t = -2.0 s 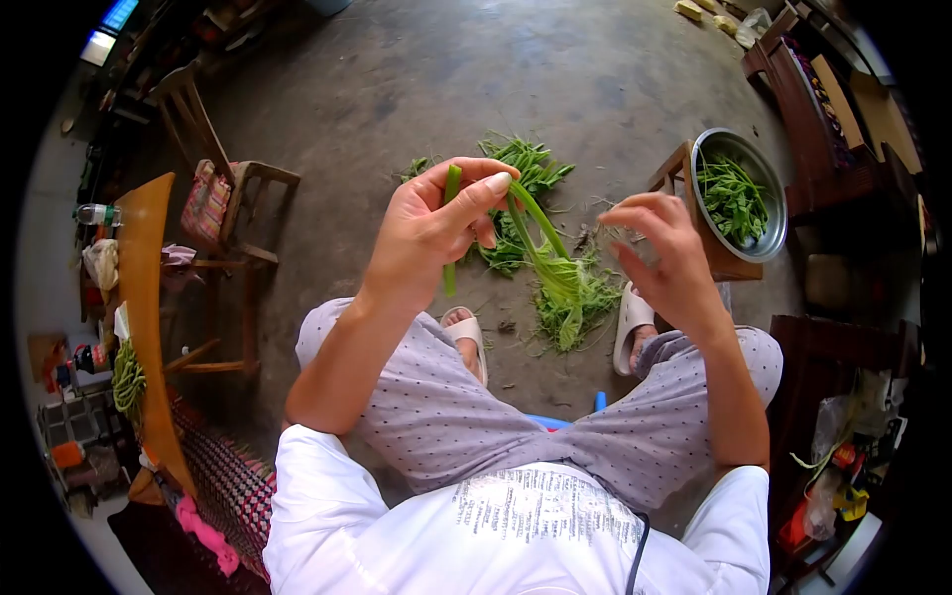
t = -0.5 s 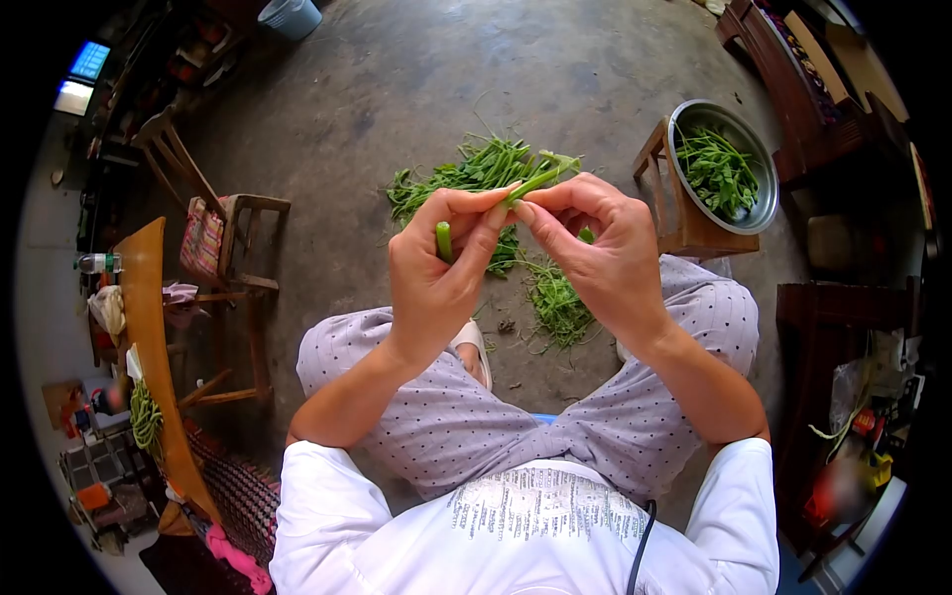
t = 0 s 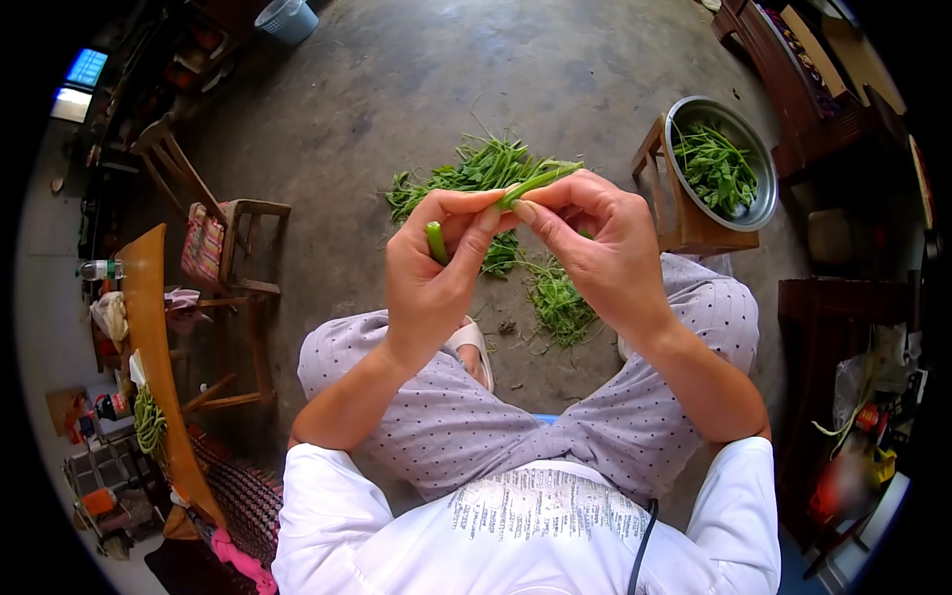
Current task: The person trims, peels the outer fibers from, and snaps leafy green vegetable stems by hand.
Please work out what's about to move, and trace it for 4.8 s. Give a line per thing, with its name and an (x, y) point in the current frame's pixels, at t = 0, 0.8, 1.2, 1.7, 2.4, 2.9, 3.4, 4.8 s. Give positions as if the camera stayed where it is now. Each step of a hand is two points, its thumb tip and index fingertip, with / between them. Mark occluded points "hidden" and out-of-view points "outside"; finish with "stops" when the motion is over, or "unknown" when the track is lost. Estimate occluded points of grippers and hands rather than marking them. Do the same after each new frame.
short green stem segment: (437, 245) (438, 240) (429, 238) (354, 239) (316, 243) (399, 232) (433, 249) (442, 244)
leafy green vegetable shoot: (535, 181) (543, 183) (538, 187) (485, 162) (440, 169) (472, 236) (527, 246) (529, 218)
left hand: (491, 214)/(500, 197) (494, 214)/(502, 193) (492, 209)/(496, 195) (383, 181)/(387, 164) (340, 179)/(345, 152) (440, 198)/(438, 191) (480, 204)/(486, 210) (499, 218)/(503, 220)
right hand: (527, 209)/(526, 209) (533, 211)/(537, 214) (535, 214)/(539, 210) (607, 183)/(609, 182) (613, 243)/(607, 232) (543, 260)/(533, 241) (528, 263)/(524, 246) (532, 242)/(534, 239)

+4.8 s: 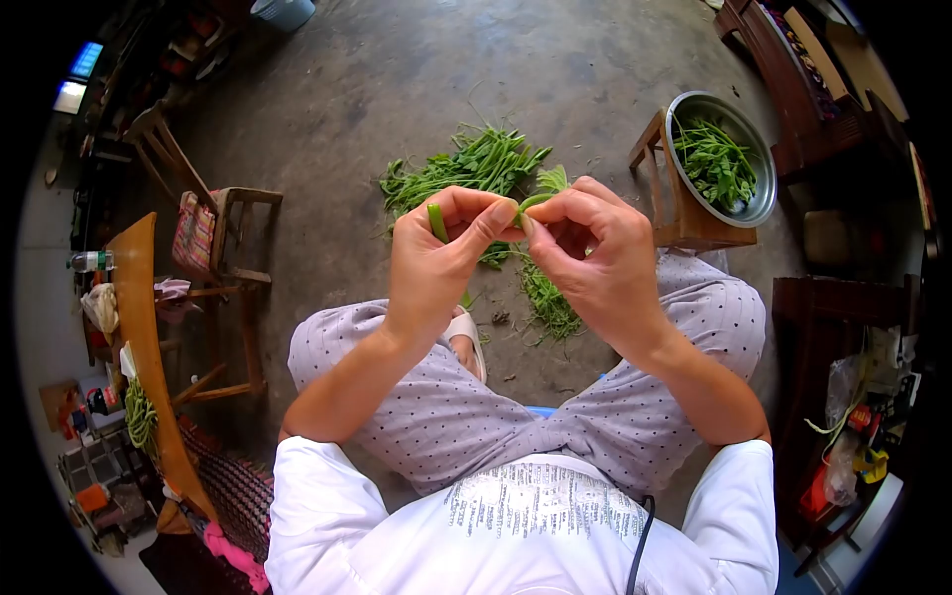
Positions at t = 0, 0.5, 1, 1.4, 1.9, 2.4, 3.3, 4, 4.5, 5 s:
short green stem segment: (440, 231) (435, 226) (439, 230) (429, 224) (443, 223) (402, 227) (343, 222) (427, 231) (370, 226) (396, 236)
leafy green vegetable shoot: (533, 205) (528, 203) (524, 199) (523, 202) (528, 200) (516, 224) (444, 216) (510, 266) (456, 233) (489, 238)
left hand: (502, 204)/(505, 207) (492, 199)/(501, 194) (495, 199)/(504, 194) (482, 192)/(490, 197) (503, 198)/(510, 194) (434, 167)/(449, 168) (342, 150)/(364, 150) (479, 200)/(489, 196) (370, 149)/(396, 156) (411, 157)/(434, 165)
right hand: (535, 230)/(537, 227) (532, 219)/(528, 212) (526, 221)/(527, 213) (536, 211)/(535, 205) (533, 217)/(529, 211) (578, 193)/(557, 182) (614, 227)/(617, 226) (533, 204)/(548, 203) (593, 251)/(593, 244) (580, 262)/(553, 245)

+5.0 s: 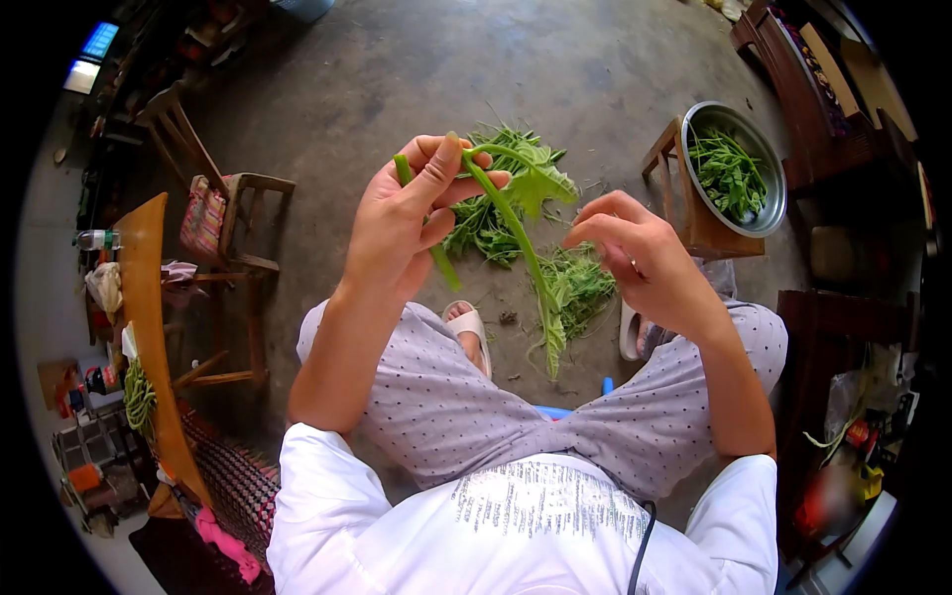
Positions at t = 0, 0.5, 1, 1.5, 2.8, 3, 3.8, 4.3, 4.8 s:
short green stem segment: (424, 220) (399, 177) (462, 209) (528, 247) (493, 250) (486, 248) (430, 210) (500, 243) (498, 246)
leafy green vegetable shoot: (516, 228) (539, 195) (573, 230) (579, 214) (556, 243) (545, 238) (474, 199) (555, 216) (569, 259)
green leaf with stalk: hidden hidden hidden hidden hidden hidden (598, 314) (590, 300) (639, 256)
left hand: (444, 143)/(466, 153) (450, 145)/(461, 145) (547, 234)/(557, 218) (562, 223)/(565, 204) (534, 181)/(547, 183) (518, 172)/(539, 173) (429, 131)/(455, 129) (526, 171)/(553, 171) (549, 213)/(562, 202)
right hand: (600, 258)/(575, 241) (591, 239)/(580, 233) (596, 247)/(596, 230) (601, 233)/(606, 220) (580, 225)/(579, 204) (575, 229)/(572, 211) (592, 294)/(571, 279) (562, 252)/(562, 253) (589, 233)/(598, 231)

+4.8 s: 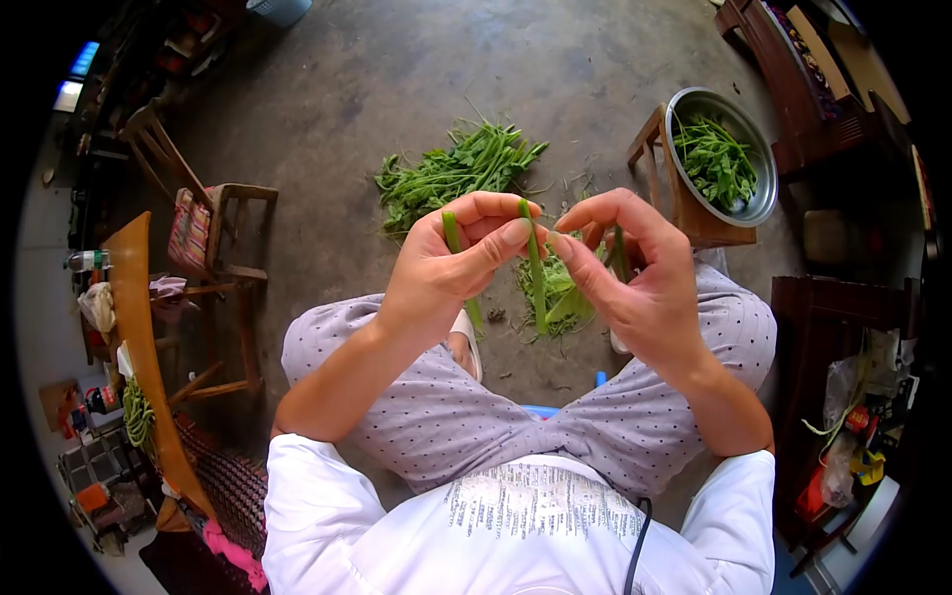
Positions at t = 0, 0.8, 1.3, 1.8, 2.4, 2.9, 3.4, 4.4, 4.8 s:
short green stem segment: (460, 262) (470, 281) (442, 234) (434, 245) (411, 227) (438, 239) (449, 215) hidden hidden
leafy green vegetable shoot: (535, 271) (545, 226) (536, 254) (504, 238) (488, 229) (510, 247) (502, 229) hidden hidden
green leaf with stalk: (613, 265) (613, 253) (621, 249) (592, 324) (592, 317) (598, 286) (616, 278) (640, 267) (672, 260)
left hand: (511, 224)/(527, 209) (515, 239)/(537, 220) (509, 221)/(519, 197) (458, 178)/(472, 164) (441, 169)/(455, 149) (470, 179)/(482, 163) (468, 147)/(487, 133) (660, 152)/(661, 187) (566, 213)/(578, 205)
right hand: (557, 243)/(568, 239) (561, 243)/(560, 237) (565, 233)/(566, 227) (562, 278)/(554, 269) (556, 279)/(559, 268) (555, 237)/(555, 243) (557, 302)/(568, 292) (645, 212)/(626, 225) (710, 171)/(619, 177)

